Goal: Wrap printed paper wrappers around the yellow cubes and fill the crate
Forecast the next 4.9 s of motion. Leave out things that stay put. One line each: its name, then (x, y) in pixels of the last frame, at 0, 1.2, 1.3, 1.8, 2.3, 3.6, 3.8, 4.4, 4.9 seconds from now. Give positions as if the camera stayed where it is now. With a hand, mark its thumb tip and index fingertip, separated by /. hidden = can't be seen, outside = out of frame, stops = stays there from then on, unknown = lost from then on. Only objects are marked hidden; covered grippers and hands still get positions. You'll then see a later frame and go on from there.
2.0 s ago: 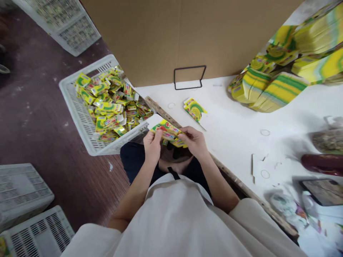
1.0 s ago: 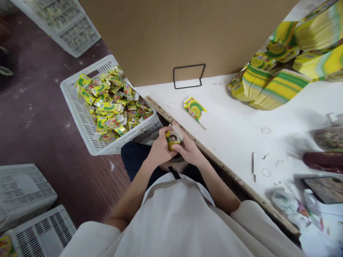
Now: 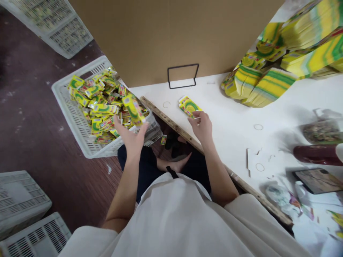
yellow-green printed carton: (190, 108) (155, 132) (158, 133) (160, 135) (172, 146) (168, 134) (131, 109) hidden hidden
yellow-green printed carton: hidden (187, 107) (187, 107) (187, 107) (187, 107) (187, 107) (187, 107) (185, 108) (146, 131)
right hand: (186, 120)/(191, 115) (159, 146)/(164, 136) (162, 141)/(165, 136) (172, 137)/(164, 139) (169, 136)/(163, 129) (170, 137)/(172, 122) (184, 120)/(188, 115) (193, 119)/(193, 114) (162, 141)/(162, 132)

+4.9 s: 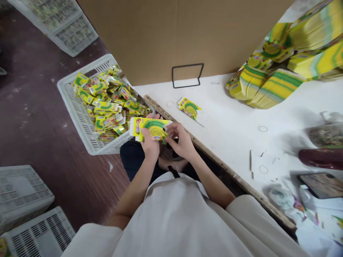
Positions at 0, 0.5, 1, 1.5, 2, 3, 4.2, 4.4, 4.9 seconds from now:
yellow-green printed carton: (151, 129) (154, 129) (161, 131) (168, 133) (172, 137) (170, 136) (167, 130) (170, 132) (170, 136)
left hand: (142, 125)/(153, 117) (151, 127)/(160, 121) (155, 127)/(157, 127) (175, 143)/(166, 126) (177, 144)/(172, 126) (171, 145)/(170, 130) (170, 139)/(165, 124) (173, 141)/(168, 126) (173, 146)/(169, 127)
right hand: (165, 140)/(165, 131) (161, 145)/(163, 137) (166, 135)/(166, 133) (174, 133)/(170, 126) (171, 129)/(169, 120) (173, 143)/(166, 137) (191, 118)/(193, 115) (182, 128)/(179, 117) (176, 138)/(172, 138)

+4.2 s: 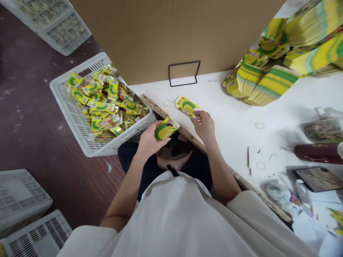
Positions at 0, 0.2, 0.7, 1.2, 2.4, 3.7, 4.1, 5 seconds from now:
yellow-green printed carton: (186, 106) (186, 106) (186, 106) (186, 106) (148, 128) (153, 131) (152, 127) (150, 135)
left hand: (169, 138)/(163, 123) (171, 140)/(166, 125) (172, 146)/(167, 127) (173, 142)/(168, 125) (141, 127)/(154, 116) unknown
right hand: (190, 117)/(191, 113) (181, 127)/(177, 116) (175, 137)/(170, 137) (170, 139)/(171, 123) (164, 140)/(166, 138) (160, 140)/(167, 135) (164, 136)/(168, 135) (153, 152)/(158, 139)

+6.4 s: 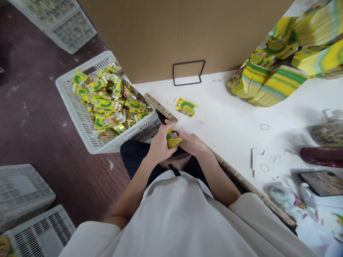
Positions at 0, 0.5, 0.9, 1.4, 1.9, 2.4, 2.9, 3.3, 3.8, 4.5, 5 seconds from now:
yellow-green printed carton: (174, 138) (173, 138) (169, 133) (172, 133) (127, 104) hidden hidden hidden hidden hidden hidden
yellow-green printed carton: (185, 107) (185, 107) (185, 107) (185, 107) (186, 107) (181, 103) (152, 124) (166, 120) (171, 130) (166, 135) (170, 134)
left hand: (177, 143)/(173, 124) (175, 146)/(173, 128) (174, 141)/(166, 128) (175, 142)/(169, 129) (149, 121)/(121, 105) (169, 131)/(165, 121) (139, 120)/(152, 121) (147, 121)/(143, 112) (174, 138)/(164, 123) (173, 139)/(171, 127) (173, 143)/(168, 131)
right hand: (178, 127)/(165, 122) (170, 139)/(165, 123) (173, 137)/(167, 123) (173, 138)/(173, 121) (189, 112)/(196, 111) (186, 114)/(189, 111) (157, 138)/(161, 128) (178, 122)/(174, 122) (176, 123)/(177, 111) (171, 135)/(161, 122) (173, 139)/(169, 137)

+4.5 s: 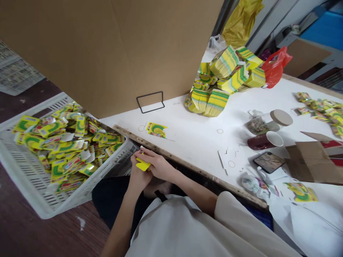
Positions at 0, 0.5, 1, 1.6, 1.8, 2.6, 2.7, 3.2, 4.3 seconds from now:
yellow-green printed carton: (143, 163) (146, 162) (93, 144) hidden hidden hidden hidden hidden hidden
yellow-green printed carton: (156, 130) (156, 130) (158, 130) (138, 138) (121, 164) (139, 163) (143, 164) (145, 158) (146, 160)
left hand: (152, 164)/(147, 153) (152, 169)/(145, 158) (105, 155)/(81, 154) (132, 160)/(134, 146) (110, 161)/(125, 154) (147, 169)/(136, 150) (152, 175)/(146, 157) (152, 164)/(139, 150) (147, 168)/(142, 155)
right hand: (149, 162)/(136, 151) (151, 165)/(147, 164) (161, 135)/(164, 131) (151, 149)/(152, 142) (132, 178)/(138, 164) (149, 157)/(144, 162) (151, 158)/(145, 165) (148, 151)/(149, 138) (151, 164)/(147, 161)

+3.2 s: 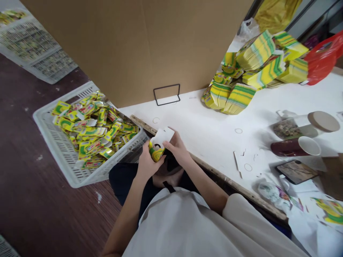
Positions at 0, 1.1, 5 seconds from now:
bundle of flat yellow-green cartons: (219, 96) (219, 96) (187, 117)
left hand: (163, 155)/(152, 140) (158, 158)/(155, 146) (137, 164)/(138, 162)
right hand: (161, 142)/(163, 130) (162, 155)/(158, 151) (179, 134)/(189, 110)

